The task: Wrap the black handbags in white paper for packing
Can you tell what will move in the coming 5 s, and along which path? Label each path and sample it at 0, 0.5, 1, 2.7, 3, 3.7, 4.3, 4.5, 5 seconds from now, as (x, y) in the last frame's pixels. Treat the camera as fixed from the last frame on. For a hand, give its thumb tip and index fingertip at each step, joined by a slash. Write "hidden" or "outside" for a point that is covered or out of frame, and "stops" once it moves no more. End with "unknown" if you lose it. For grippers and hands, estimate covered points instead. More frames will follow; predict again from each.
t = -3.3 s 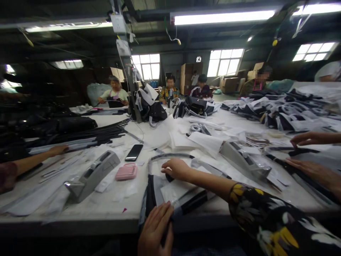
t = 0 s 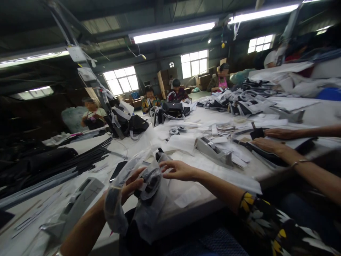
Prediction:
black handbag wrapped in white paper: (147, 206) (156, 177) (156, 198) stops
coiled black strap in white wrap: (149, 181) (148, 189) (151, 192) hidden (116, 166) (173, 150) (205, 200) (204, 214) (206, 255)
brown and white cardboard strip: hidden hidden hidden hidden hidden hidden (195, 202) (195, 211) (198, 229)
left hand: (145, 176)/(150, 168) (141, 173)/(148, 169) (157, 173)/(161, 165) unknown
right hand: (163, 178)/(157, 168) (186, 166)/(180, 171) (204, 140)/(207, 147) (197, 135)/(200, 139) (194, 154)/(191, 150) (186, 154)/(173, 136) (209, 212)/(210, 201) (211, 223)/(207, 209) outside/(203, 249)

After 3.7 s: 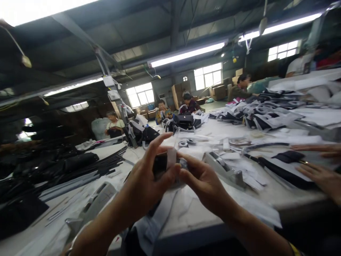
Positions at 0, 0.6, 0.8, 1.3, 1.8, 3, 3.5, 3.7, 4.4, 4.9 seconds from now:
coiled black strap in white wrap: (168, 165) (206, 220) (205, 235) outside outside (202, 255) (196, 255) outside outside outside
brown and white cardboard strip: hidden (195, 219) (195, 230) (199, 252) outside outside outside outside hidden hidden
left hand: (177, 167)/(168, 134) (206, 222)/(192, 200) (208, 240)/(198, 223) outside/(198, 253) outside/(198, 252) outside/(191, 242) outside/(190, 249) outside/(186, 248) outside outside
right hand: (178, 170)/(170, 153) (209, 233)/(211, 221) (212, 247)/(209, 230) outside outside outside outside outside outside outside

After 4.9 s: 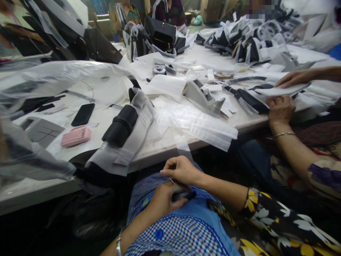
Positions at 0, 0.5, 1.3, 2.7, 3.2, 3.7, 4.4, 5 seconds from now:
coiled black strap in white wrap: (182, 194) (183, 196) (184, 198) hidden hidden hidden (201, 171) (199, 169)
brown and white cardboard strip: hidden (176, 190) (180, 193) hidden hidden hidden (190, 167) (188, 168)
left hand: (186, 199)/(191, 192) (186, 203)/(187, 194) (184, 209)/(188, 191) unknown
right hand: (160, 173)/(164, 175) (166, 159)/(167, 163) (193, 162)/(193, 167) unknown

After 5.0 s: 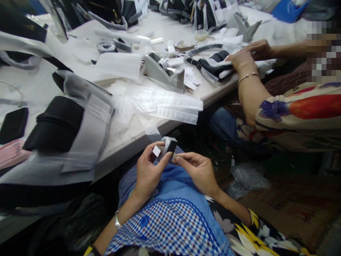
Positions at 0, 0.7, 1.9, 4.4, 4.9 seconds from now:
coiled black strap in white wrap: (168, 149) (168, 144) (166, 133) (136, 127) (140, 121)
brown and white cardboard strip: (157, 151) (158, 151) (159, 144) (134, 128) (140, 124)
left hand: (171, 153)/(164, 143) (170, 150)/(164, 145) (157, 139)/(159, 128) (131, 125)/(132, 124) (143, 125)/(142, 120)
right hand: (178, 158)/(176, 157) (171, 148)/(174, 144) (160, 139)/(170, 130) (183, 78)/(186, 84) (144, 121)/(152, 130)

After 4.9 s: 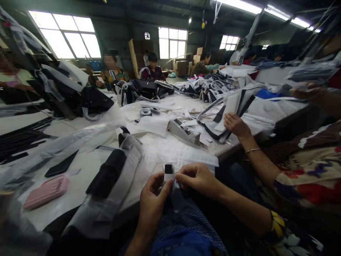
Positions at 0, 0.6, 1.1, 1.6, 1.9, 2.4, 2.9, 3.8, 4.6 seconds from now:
coiled black strap in white wrap: (169, 175) (171, 184) (168, 185) (168, 186) (171, 187) (174, 187) (175, 189) (163, 194) (92, 176)
brown and white cardboard strip: (169, 178) (168, 186) (164, 180) (165, 182) (170, 186) (174, 186) (174, 190) (163, 198) (91, 169)
left hand: (172, 179)/(168, 173) (170, 185)/(172, 180) (163, 180)/(165, 174) (163, 182)/(167, 175) (168, 185)/(169, 180) (174, 186)/(170, 181) (177, 190)/(173, 184) (164, 204)/(158, 194) outside/(35, 159)
right hand: (175, 178)/(178, 185) (170, 185)/(183, 190) (181, 175)/(180, 177) (174, 188)/(173, 183) (180, 191)/(180, 189) (188, 194)/(185, 189) (183, 191)/(180, 192) (168, 192)/(168, 180) (92, 169)/(111, 149)

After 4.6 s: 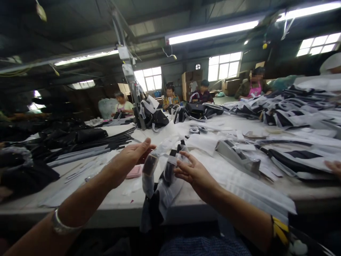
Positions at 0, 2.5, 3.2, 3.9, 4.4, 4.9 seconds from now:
black handbag wrapped in white paper: (163, 191) (167, 168) (166, 173) (167, 175) stops
coiled black strap in white wrap: (172, 165) (171, 137) (174, 134) (178, 132) (176, 132) (173, 133)
brown and white cardboard strip: hidden (234, 127) (182, 140) (176, 132) (166, 132) (162, 130)
left hand: (153, 140)/(157, 147) (171, 133)/(166, 135) (176, 133)/(173, 134) (179, 134)/(179, 135) (178, 133)/(157, 128) (173, 134)/(155, 124)
right hand: (177, 159)/(179, 152) (240, 132)/(240, 135) (187, 141)/(183, 146) (178, 129)/(178, 138) (176, 131)/(178, 139) (180, 134)/(175, 137)

